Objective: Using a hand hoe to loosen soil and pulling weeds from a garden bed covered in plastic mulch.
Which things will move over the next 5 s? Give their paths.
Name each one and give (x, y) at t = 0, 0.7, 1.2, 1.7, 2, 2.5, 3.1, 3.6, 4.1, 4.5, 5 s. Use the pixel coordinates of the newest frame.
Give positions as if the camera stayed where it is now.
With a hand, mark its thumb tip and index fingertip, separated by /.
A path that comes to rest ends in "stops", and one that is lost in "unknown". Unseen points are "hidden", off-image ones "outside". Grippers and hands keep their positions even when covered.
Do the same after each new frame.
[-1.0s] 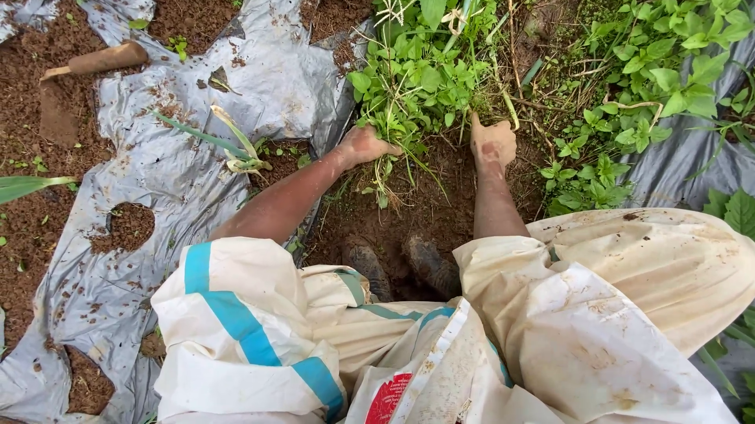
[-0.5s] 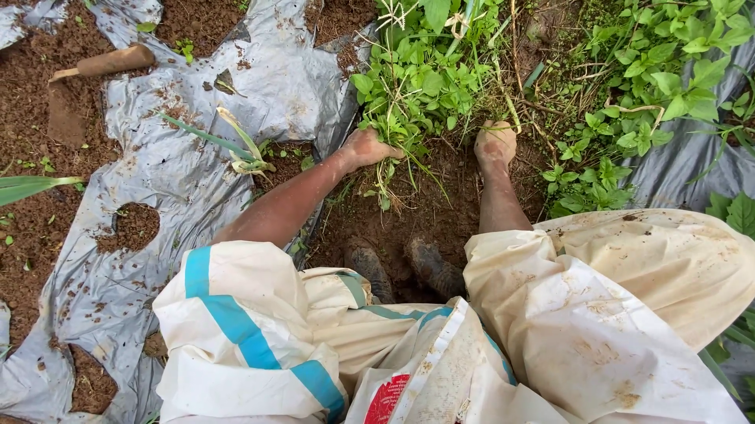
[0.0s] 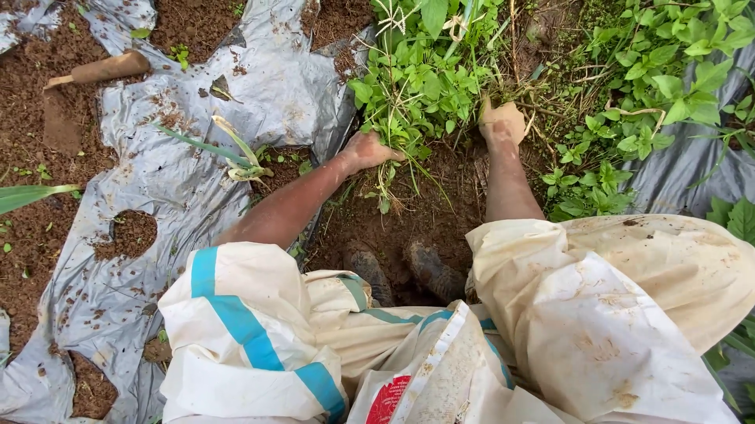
bunch of leafy green weeds: (398, 130) (397, 130) (397, 123) (393, 133) (421, 172) (412, 205) (412, 197) (414, 151) (388, 120) (382, 102) (399, 122)
weed clump with muddy roots: hidden hidden hidden hidden hidden hidden hidden hidden (534, 65) (437, 90) hidden
left hand: (406, 156)/(381, 144) (403, 160)/(378, 148) (409, 149)/(379, 140) (399, 164)/(378, 152) (384, 183)/(380, 182) (380, 184)/(384, 185) (370, 181)/(390, 173) (385, 162)/(385, 151) (388, 156)/(378, 144) (407, 138)/(376, 137) (388, 178)/(378, 166)
right hand: (484, 115)/(490, 131) (492, 115)/(497, 123) (417, 155)/(423, 166) (410, 172)/(435, 182) (476, 130)/(490, 154) (477, 126)/(482, 146) (485, 97)/(493, 93) (465, 134)/(468, 129) (518, 93)/(518, 110) (432, 120)/(447, 142) (423, 144)/(430, 147)

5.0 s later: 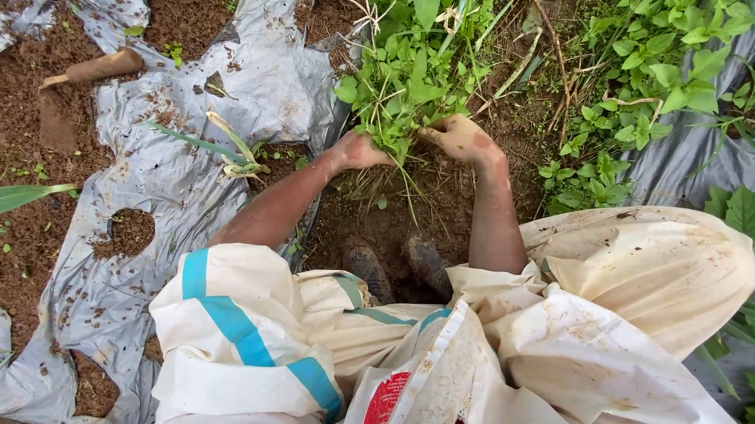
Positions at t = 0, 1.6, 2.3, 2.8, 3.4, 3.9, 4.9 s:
bunch of leafy green weeds: (395, 112) (411, 196) (412, 199) (413, 200) (409, 200) (406, 198) (390, 109)
leafy green weed clump: hidden hidden (440, 113) (535, 80) hidden hidden hidden
left hand: (386, 169)/(375, 158) (367, 185)/(400, 171) (388, 186)/(397, 175) (384, 188)/(398, 174) (378, 188)/(392, 176) (377, 184)/(392, 172) (389, 140)/(389, 138)
right hand: (420, 133)/(428, 136) (533, 93)/(508, 67) (436, 116)/(442, 114) (523, 93)/(534, 88) (413, 127)/(421, 127) (397, 122)/(400, 112) (397, 130)/(408, 116)

